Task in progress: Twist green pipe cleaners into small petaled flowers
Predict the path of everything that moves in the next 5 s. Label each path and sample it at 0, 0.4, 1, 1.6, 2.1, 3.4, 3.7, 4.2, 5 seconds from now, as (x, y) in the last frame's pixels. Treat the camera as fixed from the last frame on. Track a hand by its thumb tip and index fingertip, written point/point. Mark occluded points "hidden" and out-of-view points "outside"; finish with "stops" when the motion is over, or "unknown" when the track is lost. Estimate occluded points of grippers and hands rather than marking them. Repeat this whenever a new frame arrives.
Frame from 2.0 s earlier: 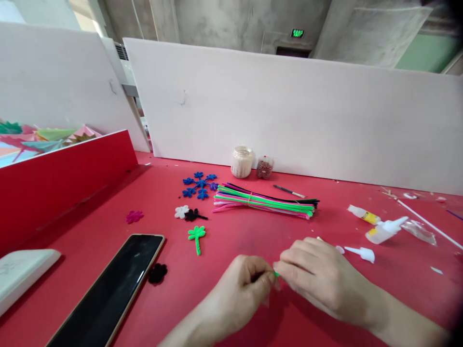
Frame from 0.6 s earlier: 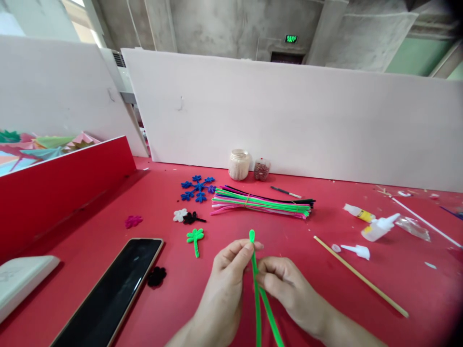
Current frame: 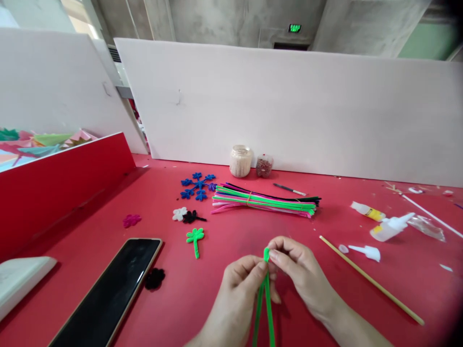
green pipe cleaner: (266, 277) (269, 279) (273, 271) (256, 267) (258, 267) (262, 273) (268, 284) (255, 261) (260, 262)
left hand: (271, 260)/(275, 273) (281, 266)/(277, 285) (278, 278)/(282, 299) (256, 252)/(262, 252) (261, 253)/(264, 252) (266, 255)/(261, 279) (272, 262)/(268, 287) (260, 247)/(260, 263) (262, 252)/(263, 267)
right hand: (268, 248)/(268, 257) (272, 259)/(275, 268) (270, 262)/(276, 272) (260, 267)/(267, 283) (259, 274)/(270, 286) (272, 254)/(268, 256) (268, 256)/(275, 271) (262, 258)/(265, 277) (263, 266)/(268, 283)

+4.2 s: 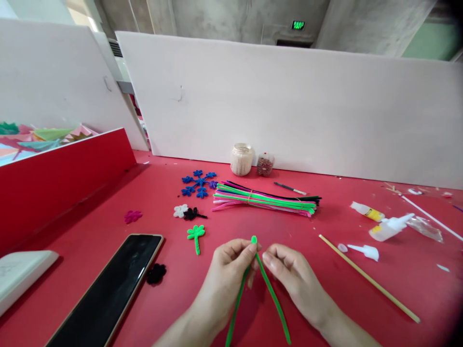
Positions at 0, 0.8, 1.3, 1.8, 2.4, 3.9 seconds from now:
left hand: (262, 245)/(262, 259) (264, 249)/(264, 263) (264, 249)/(261, 270) (268, 255)/(265, 272) (266, 256)/(265, 275) (264, 261)/(256, 279)
right hand: (263, 255)/(266, 274) (264, 263)/(269, 279) (268, 259)/(273, 274) (269, 252)/(272, 267) (269, 256)/(276, 271) (272, 253)/(277, 269)

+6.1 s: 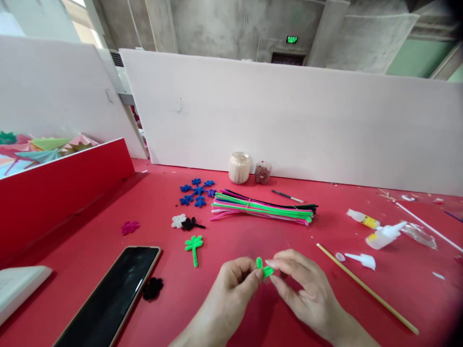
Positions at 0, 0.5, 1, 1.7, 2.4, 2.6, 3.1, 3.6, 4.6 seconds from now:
green pipe cleaner: (265, 270) (267, 273) (269, 269) (270, 271) (265, 270) (267, 272) (266, 273) (271, 275) (272, 278)
left hand: (268, 266)/(265, 282) (266, 270)/(261, 291) (268, 271)/(264, 294) (269, 277)/(262, 301) (270, 271)/(263, 292) (271, 273)/(264, 296) (270, 276)/(260, 297) (263, 285)/(265, 310) (273, 280)/(269, 301)
right hand: (275, 276)/(268, 266) (281, 277)/(271, 271) (273, 271)/(277, 281) (275, 270)/(278, 283) (276, 277)/(266, 268) (275, 276)/(268, 272) (287, 286)/(270, 277) (278, 278)/(275, 288) (283, 286)/(275, 291)

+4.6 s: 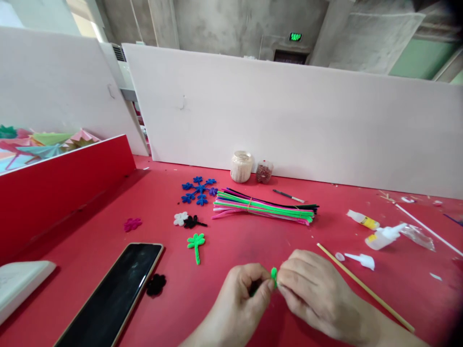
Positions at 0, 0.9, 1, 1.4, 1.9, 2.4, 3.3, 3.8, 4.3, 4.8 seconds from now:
green pipe cleaner: (274, 277) (268, 265) (269, 266) (268, 269) (269, 268) (272, 270) (271, 274) (269, 271) (257, 271) (258, 272)
left hand: (276, 279)/(272, 298) (275, 265)/(270, 284) (279, 267)/(272, 285) (275, 268)/(270, 286) (277, 268)/(274, 281) (278, 272)/(278, 287) (281, 274)/(276, 294) (275, 271)/(274, 285) (259, 257)/(262, 262) (259, 257)/(263, 267)
right hand: (285, 284)/(278, 289) (273, 261)/(273, 270) (274, 261)/(273, 271) (275, 268)/(279, 277) (276, 266)/(275, 275) (275, 267)/(278, 275) (274, 270)/(275, 280) (276, 261)/(280, 275) (270, 262)/(273, 279) (259, 282)/(259, 300)

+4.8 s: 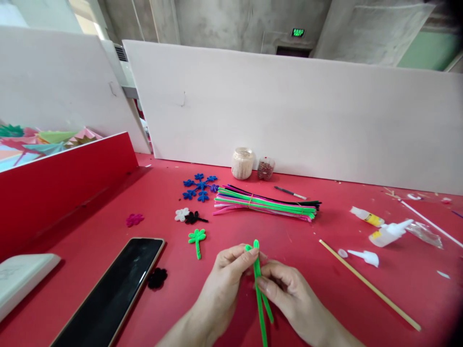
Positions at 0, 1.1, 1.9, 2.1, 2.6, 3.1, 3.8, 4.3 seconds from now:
green pipe cleaner: (258, 267) (265, 265) (275, 277) (275, 278) (274, 291) (268, 274) (264, 265) (263, 267)
left hand: (259, 252)/(263, 262) (265, 256)/(266, 266) (279, 273)/(275, 297) (281, 275)/(273, 293) (285, 287)/(267, 301) (272, 262)/(263, 278) (273, 267)/(270, 271) (268, 257)/(266, 267)
right hand: (259, 277)/(259, 294) (267, 277)/(271, 294) (277, 265)/(282, 280) (276, 264)/(282, 281) (274, 274)/(282, 286) (272, 268)/(275, 278) (274, 274)/(280, 290) (274, 275)/(276, 286)

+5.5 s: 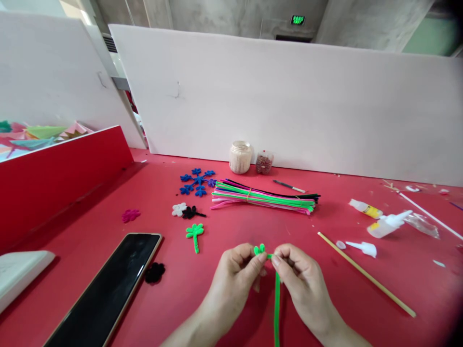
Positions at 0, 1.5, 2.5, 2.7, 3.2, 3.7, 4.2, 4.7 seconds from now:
left hand: (271, 253)/(268, 272) (274, 264)/(266, 283) (271, 260)/(268, 276) (272, 259)/(270, 277) (271, 257)/(264, 276) (272, 257)/(271, 273) (272, 263)/(267, 278) (271, 258)/(264, 275)
right hand: (273, 256)/(280, 272) (279, 258)/(284, 272) (278, 255)/(282, 269) (278, 256)/(282, 270) (281, 255)/(274, 246) (276, 264)/(270, 260) (278, 269)/(268, 267) (291, 255)/(282, 243)

